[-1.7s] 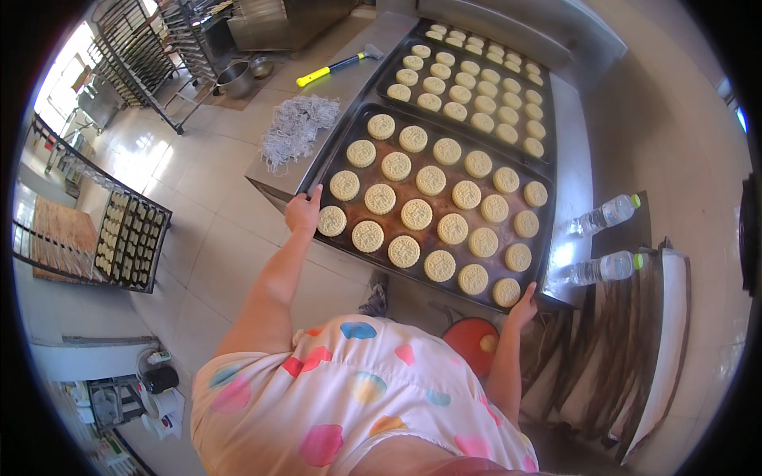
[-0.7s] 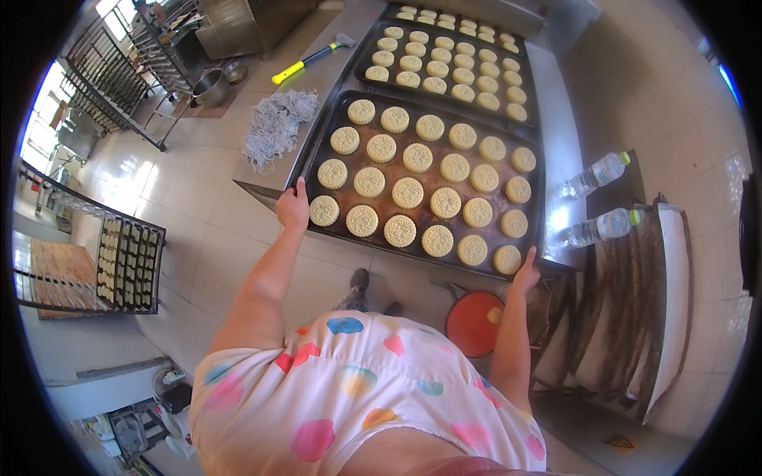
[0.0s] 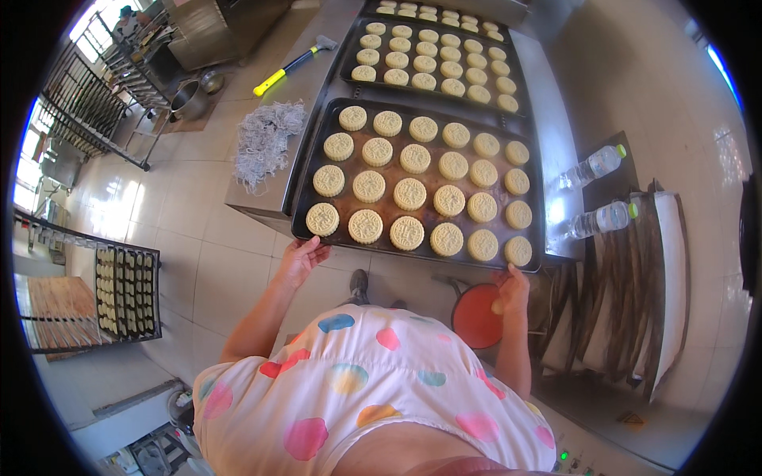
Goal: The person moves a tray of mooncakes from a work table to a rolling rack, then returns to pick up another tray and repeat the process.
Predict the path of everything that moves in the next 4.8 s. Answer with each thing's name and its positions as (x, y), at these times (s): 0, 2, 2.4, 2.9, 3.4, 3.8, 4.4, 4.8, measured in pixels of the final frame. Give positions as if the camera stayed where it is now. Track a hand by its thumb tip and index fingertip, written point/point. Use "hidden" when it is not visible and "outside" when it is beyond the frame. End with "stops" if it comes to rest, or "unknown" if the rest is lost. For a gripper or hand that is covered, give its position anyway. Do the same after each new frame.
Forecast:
black baking tray of mooncakes: (423, 180) (309, 148) stops
left hand: (315, 238)/(317, 236) (356, 251)/(358, 252) (279, 352)/(275, 350) (206, 366)/(214, 364) (180, 363)/(186, 364) (165, 363)/(171, 364) (127, 330)/(132, 331) (126, 326)/(127, 326)
right hand: (512, 266)/(510, 265) (473, 251)/(470, 248) (358, 271)/(357, 269) (230, 300)/(236, 299) (211, 255)/(215, 255) (154, 261)/(160, 259) (125, 259)/(128, 259) (123, 256)/(124, 255)

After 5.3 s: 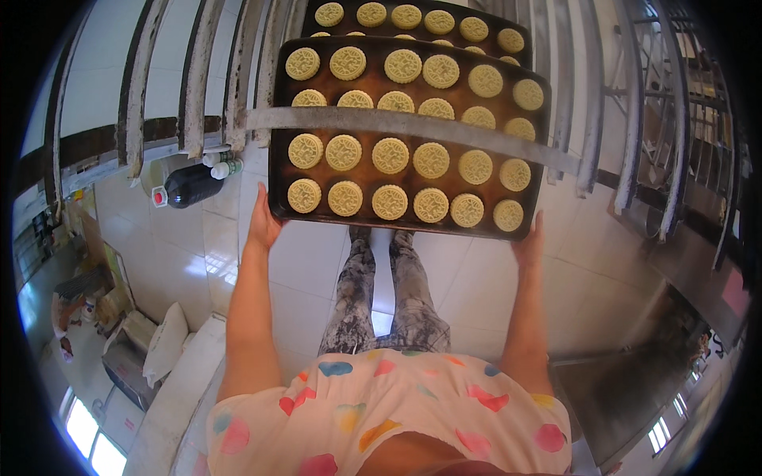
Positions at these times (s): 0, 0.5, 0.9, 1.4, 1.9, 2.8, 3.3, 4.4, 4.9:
black baking tray of mooncakes: (408, 137) (405, 214) (396, 329) (401, 408) (414, 463) outside outside (388, 470) (389, 467)
left hand: (266, 184)/(287, 179) (269, 234)/(280, 254) (262, 315)/(279, 316) (272, 394)/(287, 377) (341, 456)/(352, 441) outside/(374, 466) outside/(381, 466) (385, 467)/(387, 460) (387, 468)/(388, 461)
right hand: (540, 211)/(520, 201) (541, 248)/(524, 256) (503, 359)/(487, 356) (462, 441)/(449, 430) outside/(418, 472) outside outside outside outside

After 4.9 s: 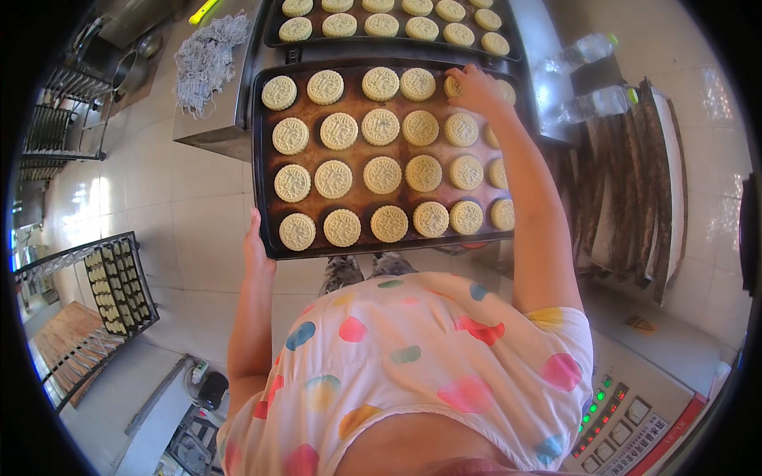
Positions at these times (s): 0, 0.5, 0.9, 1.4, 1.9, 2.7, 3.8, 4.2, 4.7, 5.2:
right hand: (452, 102)/(451, 73) (429, 98)/(432, 66) (413, 97)/(410, 70) (402, 90)/(413, 69) (363, 140)/(365, 116) (453, 135)/(454, 105) (402, 131)/(405, 100) (377, 134)/(373, 109) (464, 145)/(473, 126) (422, 176)/(426, 144)

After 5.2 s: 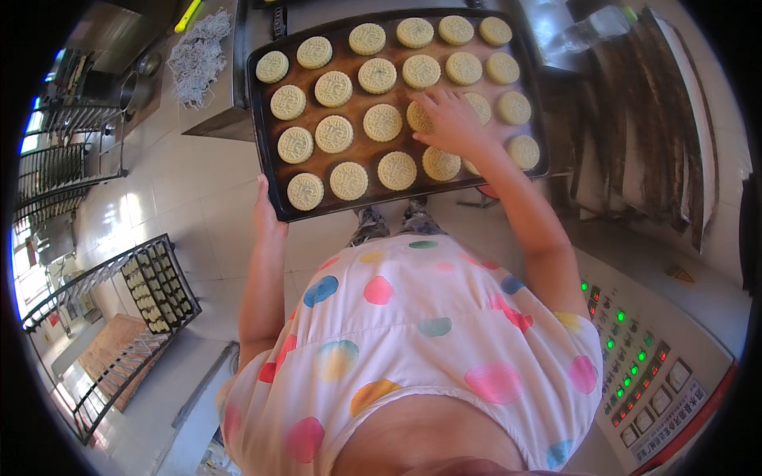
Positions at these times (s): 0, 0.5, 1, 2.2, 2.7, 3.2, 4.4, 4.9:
left hand: (261, 177)/(278, 170) (261, 175)/(278, 168) (260, 175)/(278, 168) (260, 176)/(279, 170) (262, 172)/(281, 170) (260, 161)/(271, 158) (267, 155)/(280, 171) (268, 156)/(281, 170)
right hand: (424, 131)/(420, 96) (420, 129)/(418, 99) (468, 120)/(470, 91) (503, 144)/(516, 122) (541, 133)/(533, 138) (538, 139)/(531, 143) stops

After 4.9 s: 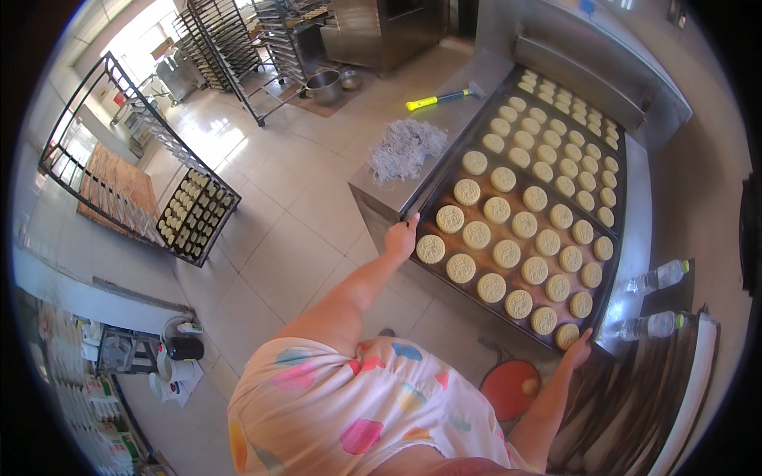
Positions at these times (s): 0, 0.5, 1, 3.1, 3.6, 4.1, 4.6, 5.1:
black baking tray of mooncakes: (514, 245) (514, 245) (517, 248) (518, 248) (527, 232) (528, 229) (527, 221) (527, 221)
left hand: (416, 215)/(409, 234) (416, 216)/(409, 234) (417, 215)/(408, 232) (410, 230)/(412, 235) (426, 236)/(429, 231) (430, 236)/(434, 228) (422, 286)/(422, 282) (368, 360)/(365, 359)
right hand: (591, 327)/(582, 339) (591, 326)/(582, 339) (590, 327)/(580, 343) (578, 341)/(566, 340) (578, 336)/(577, 335) (581, 325)/(578, 322) (502, 298)/(492, 290) (475, 319)/(470, 319)

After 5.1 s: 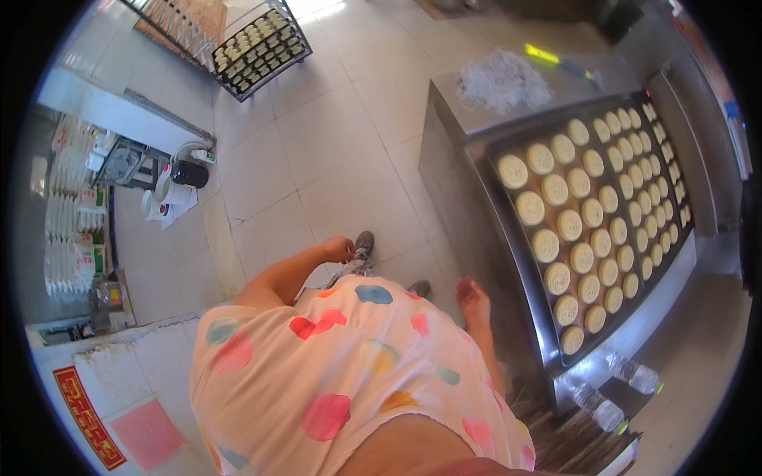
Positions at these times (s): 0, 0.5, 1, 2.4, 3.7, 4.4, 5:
black baking tray of mooncakes: (251, 42) (251, 42) (251, 42) (251, 42) (250, 63) (260, 83) (284, 83)
left hand: (354, 259)/(351, 255) (287, 229)/(288, 232) (267, 152)/(271, 157) (223, 72)/(224, 76) (209, 97)/(217, 104) (203, 112)/(210, 126) (199, 122)/(213, 128)
right hand: (474, 281)/(468, 278) (369, 179)/(368, 180) (373, 132)/(372, 138) (280, 35)/(283, 38) (302, 33)/(309, 42) (332, 62)/(340, 81) (378, 68)/(380, 90)

